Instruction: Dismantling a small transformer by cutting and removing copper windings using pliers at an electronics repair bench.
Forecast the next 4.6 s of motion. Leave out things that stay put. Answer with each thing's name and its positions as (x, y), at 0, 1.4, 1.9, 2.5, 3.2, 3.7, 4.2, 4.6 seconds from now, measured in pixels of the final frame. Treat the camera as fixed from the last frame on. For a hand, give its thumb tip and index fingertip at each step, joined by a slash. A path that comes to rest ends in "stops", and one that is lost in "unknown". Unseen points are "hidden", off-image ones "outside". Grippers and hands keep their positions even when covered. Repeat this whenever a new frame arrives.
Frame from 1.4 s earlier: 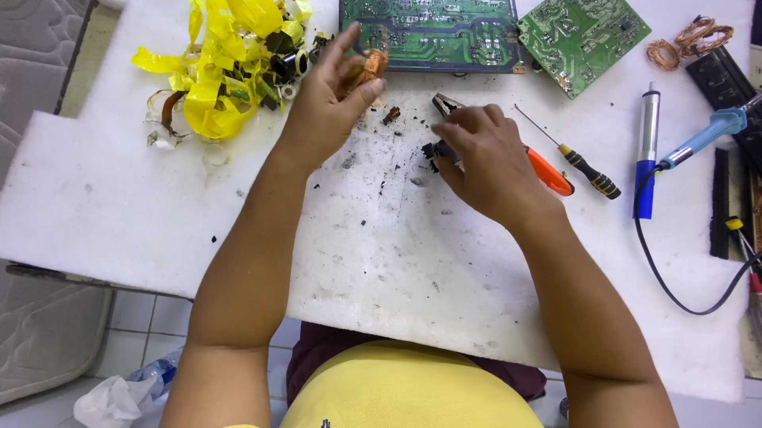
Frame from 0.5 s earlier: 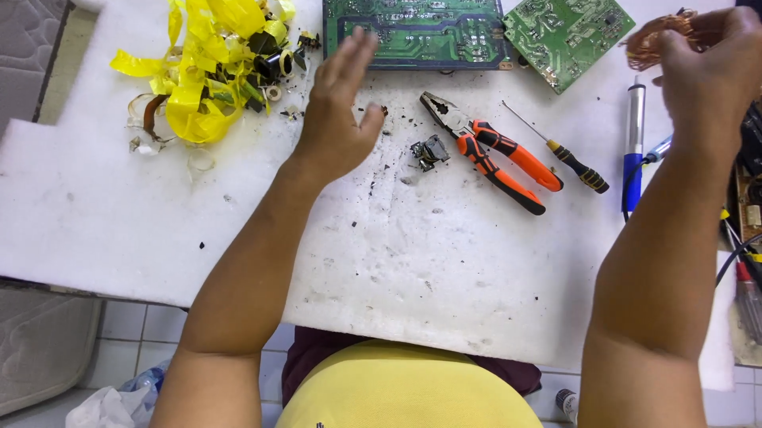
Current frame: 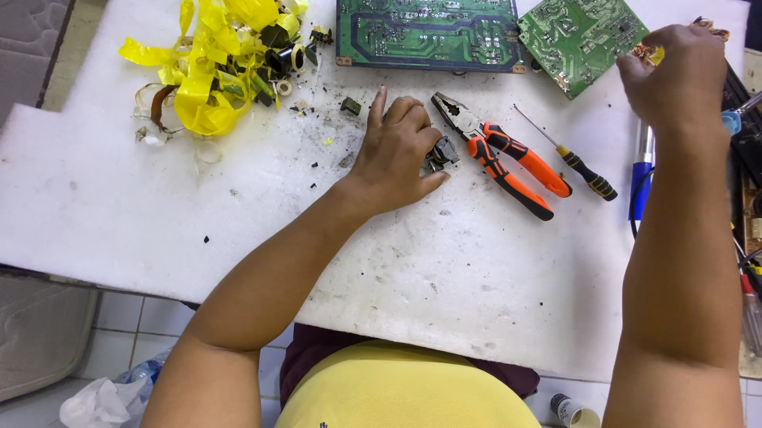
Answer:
copper wire coil with yellow tape: (650, 52) (667, 53) stops
small black transformer: (442, 153) (481, 160) (461, 143) (463, 138) (448, 119) (454, 126) (459, 144) (465, 150)
left hand: (448, 178)/(437, 138) (465, 164)/(482, 140) (449, 151)/(461, 129) (453, 151)/(455, 127) (441, 129)/(443, 108) (445, 141)/(454, 109) (451, 151)/(463, 123) (455, 157)/(472, 135)
right hand: (622, 53)/(645, 39) (490, 164)/(468, 150) (501, 160)/(486, 136) (499, 161)/(509, 138) (549, 157)/(550, 146) (531, 164)/(536, 165) (520, 171)/(533, 172) (515, 173)/(530, 177)

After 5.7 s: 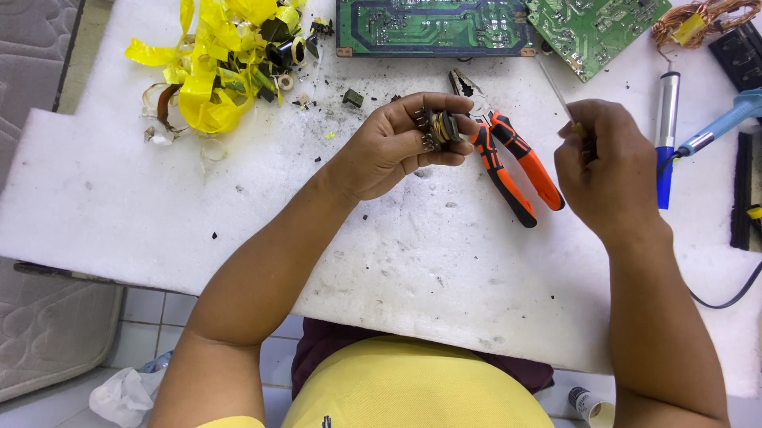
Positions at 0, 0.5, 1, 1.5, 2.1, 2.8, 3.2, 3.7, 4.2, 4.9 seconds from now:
small black transformer: (439, 130) (442, 136) (448, 135) (459, 112) (452, 104) (433, 91) (435, 96) (452, 122) (463, 131) (435, 101)
black and yellow screwdriver: (579, 131) (523, 163) (498, 196) (510, 208) (494, 200) (484, 197) (493, 193) (486, 213) (504, 209) (521, 190)
left hand: (441, 131)/(466, 106) (444, 141)/(473, 112) (437, 145)/(474, 104) (450, 126)/(462, 103) (441, 119)/(453, 103) (423, 97)/(431, 85) (427, 97)/(448, 100) (442, 116)/(471, 127) (454, 123)/(473, 139) (423, 94)/(461, 118)
right hand: (578, 137)/(574, 114) (527, 168)/(520, 156) (496, 184)/(478, 132) (507, 168)/(493, 120) (485, 165)/(483, 116) (474, 183)/(468, 147) (493, 173)/(480, 142) (484, 179)/(477, 121) (497, 163)/(473, 122) (520, 134)/(498, 103)

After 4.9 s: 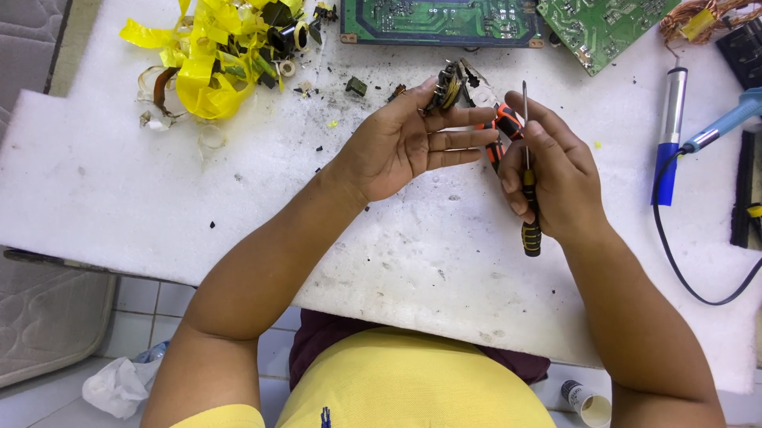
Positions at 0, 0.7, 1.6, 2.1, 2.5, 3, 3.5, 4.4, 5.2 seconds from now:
small black transformer: (445, 90) (459, 96) (455, 106) (460, 112) (463, 122) (468, 128) (468, 133) (466, 136) (446, 100)
black and yellow screwdriver: (529, 184) (502, 206) (496, 205) (504, 201) (521, 171) (505, 169) (504, 168) (500, 169) (497, 201)
left hand: (432, 83)/(471, 108) (461, 112)/(449, 98) (461, 116)/(462, 81) (461, 126)/(460, 93) (465, 133)/(468, 99) (468, 139)/(477, 103) (467, 143)/(479, 107) (465, 146)/(476, 111) (449, 105)/(455, 103)
right hand: (530, 127)/(508, 95) (497, 170)/(496, 105) (490, 171)/(492, 111) (504, 167)/(488, 141) (521, 158)/(507, 138) (515, 168)/(500, 125) (515, 168)/(500, 127) (512, 177)/(494, 134) (488, 174)/(487, 123)

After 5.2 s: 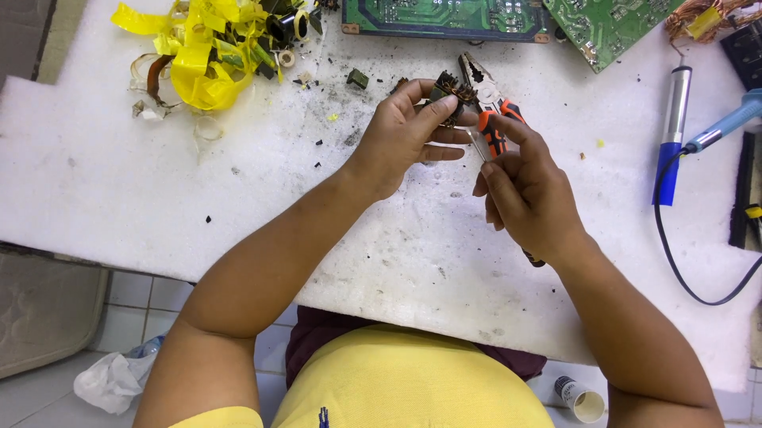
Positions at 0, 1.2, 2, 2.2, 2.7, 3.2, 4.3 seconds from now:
small black transformer: (450, 95) (465, 118) (456, 97) (462, 112) (472, 130) stops
black and yellow screwdriver: (500, 200) (510, 177) (499, 200) (509, 168) (502, 163) stops
left hand: (454, 100)/(459, 98) (467, 122)/(474, 121) (459, 108)/(462, 85) (466, 124)/(468, 91) (470, 141)/(481, 108) stops
right hand: (492, 172)/(492, 120) (505, 157)/(494, 135) (488, 168)/(493, 119) (510, 158)/(505, 124) (511, 162)/(498, 125) (514, 166)/(497, 129) (508, 159)/(493, 137)

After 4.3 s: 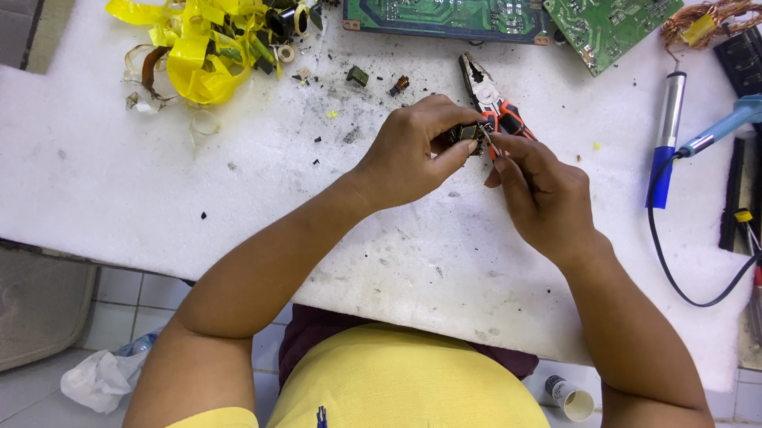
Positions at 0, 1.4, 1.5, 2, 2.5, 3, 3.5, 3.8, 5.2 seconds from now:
small black transformer: (470, 133) (477, 138) (477, 138) (459, 128) (475, 116) (489, 120) (489, 123) (488, 127) (467, 100)
black and yellow screwdriver: (499, 160) (503, 158) (503, 158) (501, 182) (499, 208) (510, 215) (515, 221) (522, 226) (476, 195)
left hand: (473, 143)/(481, 113) (478, 146)/(487, 118) (479, 144)/(490, 120) (465, 117)/(477, 123) (466, 120)/(481, 83) (481, 134)/(494, 92) (478, 136)/(497, 93) (478, 141)/(502, 99) (464, 122)/(471, 79)
right hand: (508, 160)/(493, 138) (510, 161)/(496, 125) (512, 160)/(499, 122) (567, 171)/(566, 142) (494, 174)/(496, 119) (507, 167)/(517, 120) (506, 171)/(516, 116) (508, 170)/(508, 118) (477, 149)/(488, 101)

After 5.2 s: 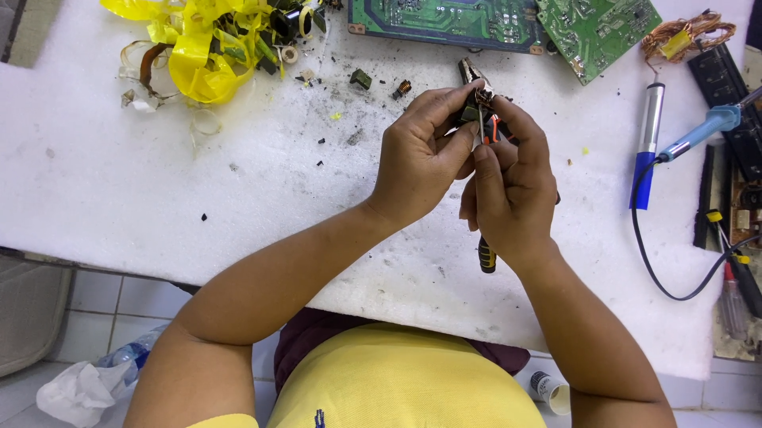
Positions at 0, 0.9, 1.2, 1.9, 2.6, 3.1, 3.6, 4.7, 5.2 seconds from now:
small black transformer: (475, 105) (483, 109) (484, 108) (477, 110) (501, 117) (508, 112) (504, 109) (489, 115) (488, 109)
black and yellow screwdriver: (485, 196) (482, 199) (485, 202) (501, 196) (529, 204) (542, 211) (537, 210) (523, 207) (527, 203)
left hand: (471, 125)/(480, 84) (473, 131)/(479, 86) (473, 130)/(480, 86) (465, 112)/(477, 88) (484, 122)/(510, 105) (482, 131)/(510, 122) (496, 140)/(506, 116) (477, 106)/(482, 98) (476, 115)/(481, 94)
right hand: (486, 151)/(497, 106) (486, 149)/(495, 111) (488, 146)/(492, 111) (501, 148)/(496, 111) (527, 150)/(517, 114) (537, 164)/(526, 127) (528, 160)/(517, 115) (517, 158)/(510, 108) (523, 157)/(508, 118)

